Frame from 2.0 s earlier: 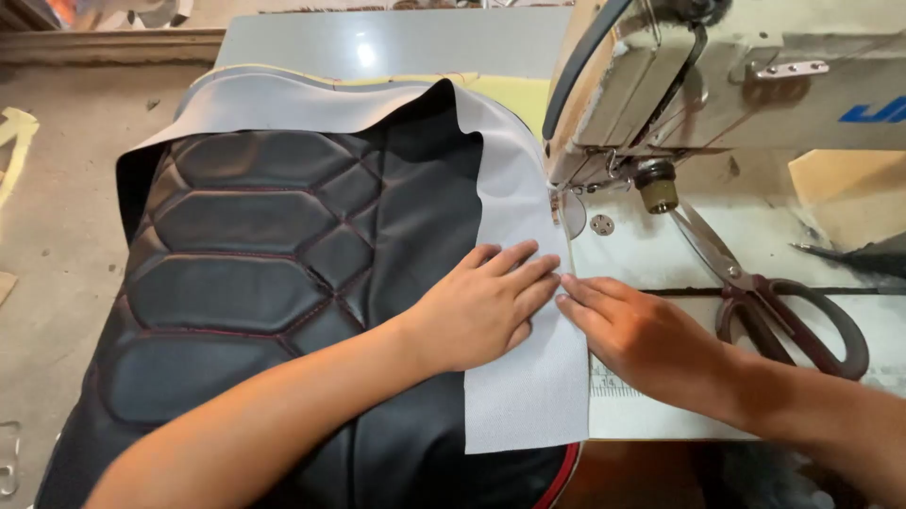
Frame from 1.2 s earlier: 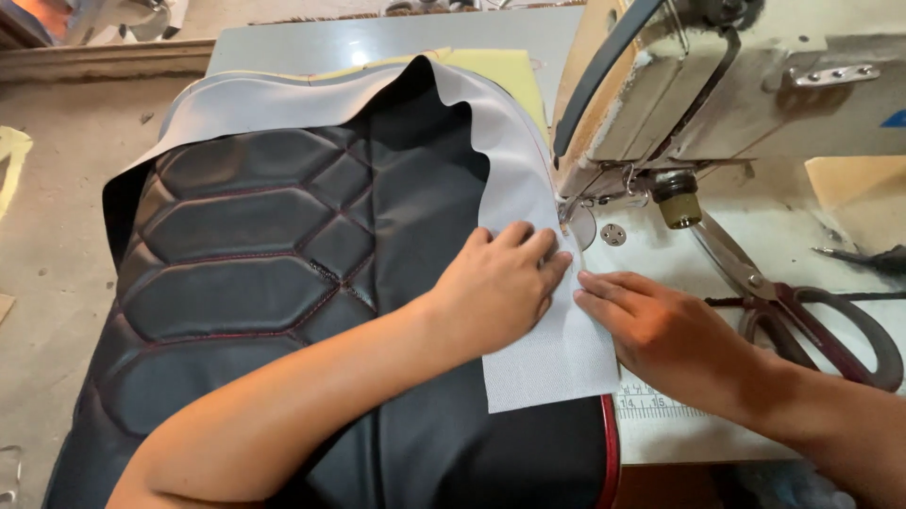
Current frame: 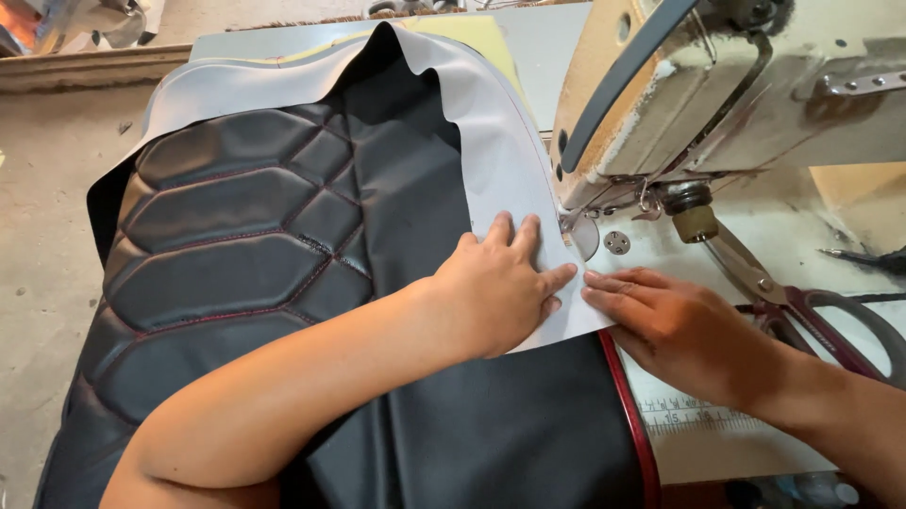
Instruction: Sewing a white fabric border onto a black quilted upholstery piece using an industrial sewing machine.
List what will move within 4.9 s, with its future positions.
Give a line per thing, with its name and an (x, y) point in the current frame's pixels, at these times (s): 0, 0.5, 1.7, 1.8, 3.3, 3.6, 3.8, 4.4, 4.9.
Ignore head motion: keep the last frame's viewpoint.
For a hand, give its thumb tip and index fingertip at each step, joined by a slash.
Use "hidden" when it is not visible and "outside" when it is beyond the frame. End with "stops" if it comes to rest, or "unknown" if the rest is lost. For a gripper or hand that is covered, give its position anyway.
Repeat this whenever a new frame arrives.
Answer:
black quilted seat cover with white border: (340, 257) (341, 240) (334, 238) (335, 237) (269, 313) (261, 379) (257, 386) (254, 378) (242, 397)
left hand: (559, 303)/(576, 265) (551, 280)/(570, 244) (510, 187)/(554, 199) (510, 187)/(554, 199) (465, 289)/(442, 215) (476, 406)/(465, 312) (476, 434)/(468, 338) (544, 339)/(527, 321) (501, 242)/(476, 261)

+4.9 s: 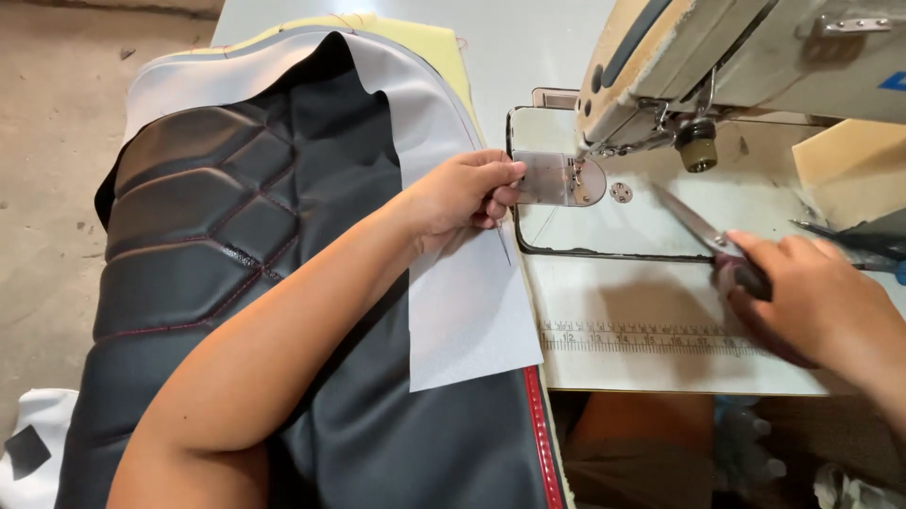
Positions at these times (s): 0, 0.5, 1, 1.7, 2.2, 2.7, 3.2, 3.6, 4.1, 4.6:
black quilted seat cover with white border: (283, 276) (283, 276) (283, 276) (283, 276) (283, 276) (283, 276) (283, 276) (282, 270) (284, 323) (302, 313)
large scissors with dark red handles: (736, 259) (698, 278) (702, 281) (700, 278) (605, 299) (626, 289) (616, 272) (680, 279) (716, 314) (716, 314)
left hand: (524, 168)/(500, 180) (516, 160)/(518, 167) (512, 163)/(516, 173) (512, 172)/(521, 184) (514, 176)/(530, 184) (523, 173)/(512, 192) (492, 156)/(483, 144) (443, 142)/(416, 113) (581, 389)/(587, 378) (515, 289)/(514, 231)
right hand: (734, 293)/(735, 237) (542, 297)/(533, 295) (698, 316)/(712, 259) (704, 343)/(720, 248) (622, 265)/(559, 317) (607, 342)/(617, 285) (595, 314)/(619, 276) (667, 285)/(672, 241) (533, 256)/(491, 253) (568, 267)/(566, 268)

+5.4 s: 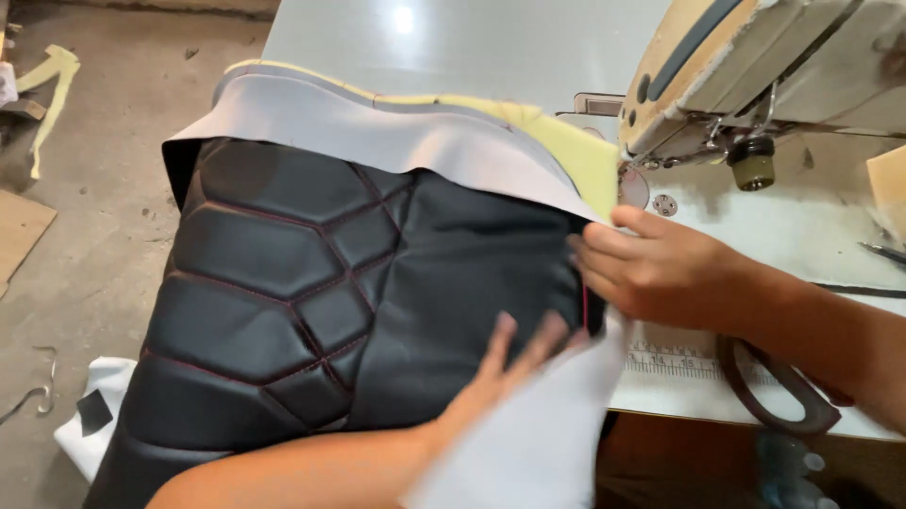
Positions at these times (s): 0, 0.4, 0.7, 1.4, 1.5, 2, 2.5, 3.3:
black quilted seat cover with white border: (340, 346) (343, 368) (341, 368) (339, 364) (337, 361) (338, 337) (338, 333) (394, 255)
left hand: (558, 412)/(588, 365) (576, 454)/(579, 426) (562, 311)/(591, 270) (551, 287)/(586, 259) (524, 233)/(558, 222) (568, 268)/(576, 249) (570, 238)/(576, 227) (610, 218)/(617, 198)
right hand: (599, 257)/(577, 250) (641, 308)/(629, 292) (657, 294)/(634, 287) (640, 335)/(631, 291) (600, 357)/(590, 329) (539, 467)/(514, 431) (608, 288)/(591, 263) (643, 281)/(635, 255)

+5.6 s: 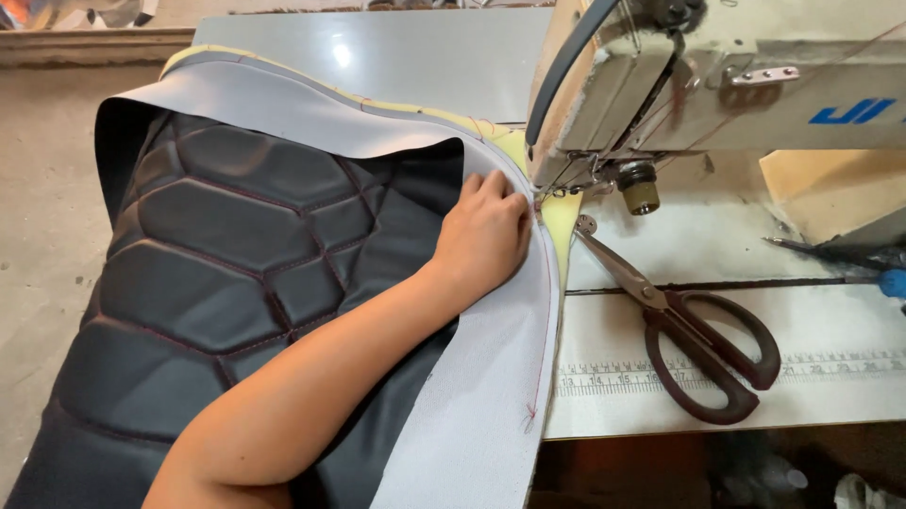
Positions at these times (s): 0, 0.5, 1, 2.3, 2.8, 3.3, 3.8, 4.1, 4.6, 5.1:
black quilted seat cover with white border: (297, 328) (300, 326) (306, 338) (322, 326) (327, 317) (331, 313) (337, 295) (337, 281) (337, 254) (334, 239)
left hand: (523, 215)/(513, 221) (510, 282)/(535, 272) (535, 303)/(549, 284) (518, 273)/(540, 259) (519, 265)/(541, 256) (532, 289)/(547, 270) (526, 281)/(551, 263) (526, 272)/(551, 254) (521, 270)/(557, 255) (515, 252)/(554, 231)

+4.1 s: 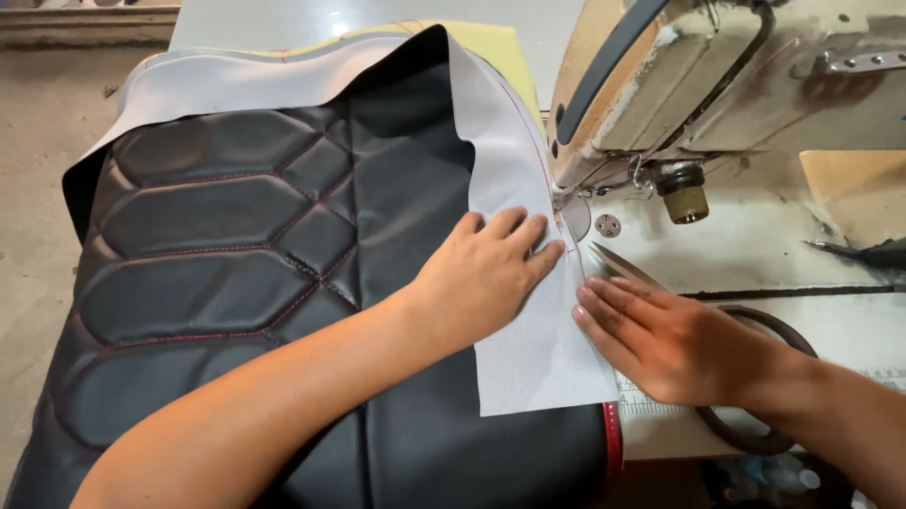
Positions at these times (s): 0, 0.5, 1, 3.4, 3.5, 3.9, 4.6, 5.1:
black quilted seat cover with white border: (323, 280) (317, 240) (299, 218) outside outside hidden outside outside
large scissors with dark red handles: (682, 315) (682, 315) (682, 315) (682, 315) (682, 315) (686, 324) (608, 350) (750, 325)
left hand: (528, 270)/(555, 250) (523, 267)/(562, 250) (517, 247)/(559, 224) (375, 303)/(382, 294) (370, 306)/(377, 299) (363, 329)/(369, 330) (376, 309)/(383, 307) (462, 230)/(452, 232)
right hand: (607, 329)/(580, 312) (607, 318)/(579, 303) (605, 306)/(576, 285) unknown

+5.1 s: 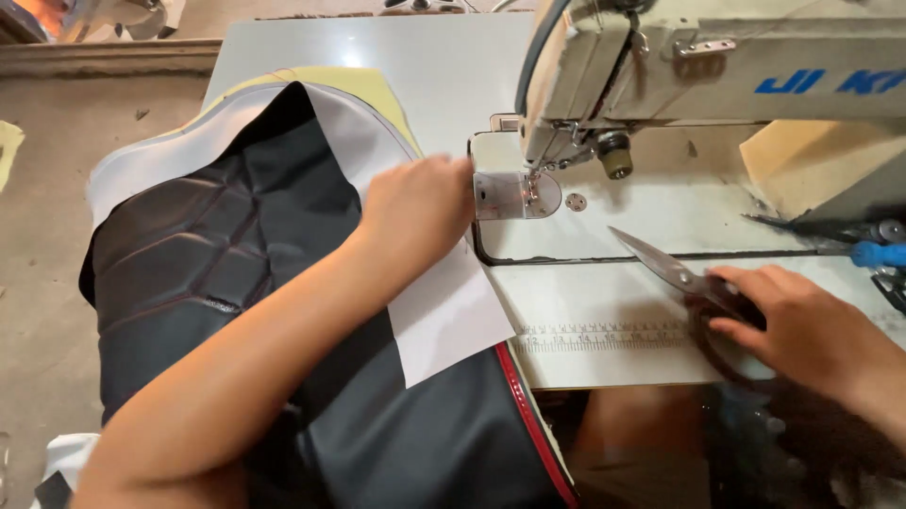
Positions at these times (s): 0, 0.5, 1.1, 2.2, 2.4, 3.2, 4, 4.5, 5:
black quilted seat cover with white border: (262, 311) (296, 280) (271, 252) (321, 231) (299, 244) stops
large scissors with dark red handles: (704, 288) (694, 293) (698, 297) (600, 273) stops
blue-handled screwdriver: (868, 254) (868, 254) (868, 254) (868, 254) (862, 255) (601, 193) (587, 197) (582, 201) (583, 193)
left hand: (452, 199)/(444, 201) (505, 243)/(510, 238) (438, 217)/(439, 219) (440, 223)/(455, 199) (457, 191)/(462, 194) (506, 177)/(497, 186) (530, 183)/(491, 182) (516, 182)/(512, 184) (521, 181)/(507, 186)
right hand: (727, 327)/(718, 272) (846, 318)/(856, 287) (733, 346)/(718, 281) (707, 282)/(696, 256) (888, 274)/(876, 251) (604, 201)/(627, 215) (590, 185)/(571, 208) (582, 200)/(591, 233) (585, 198)/(590, 173)

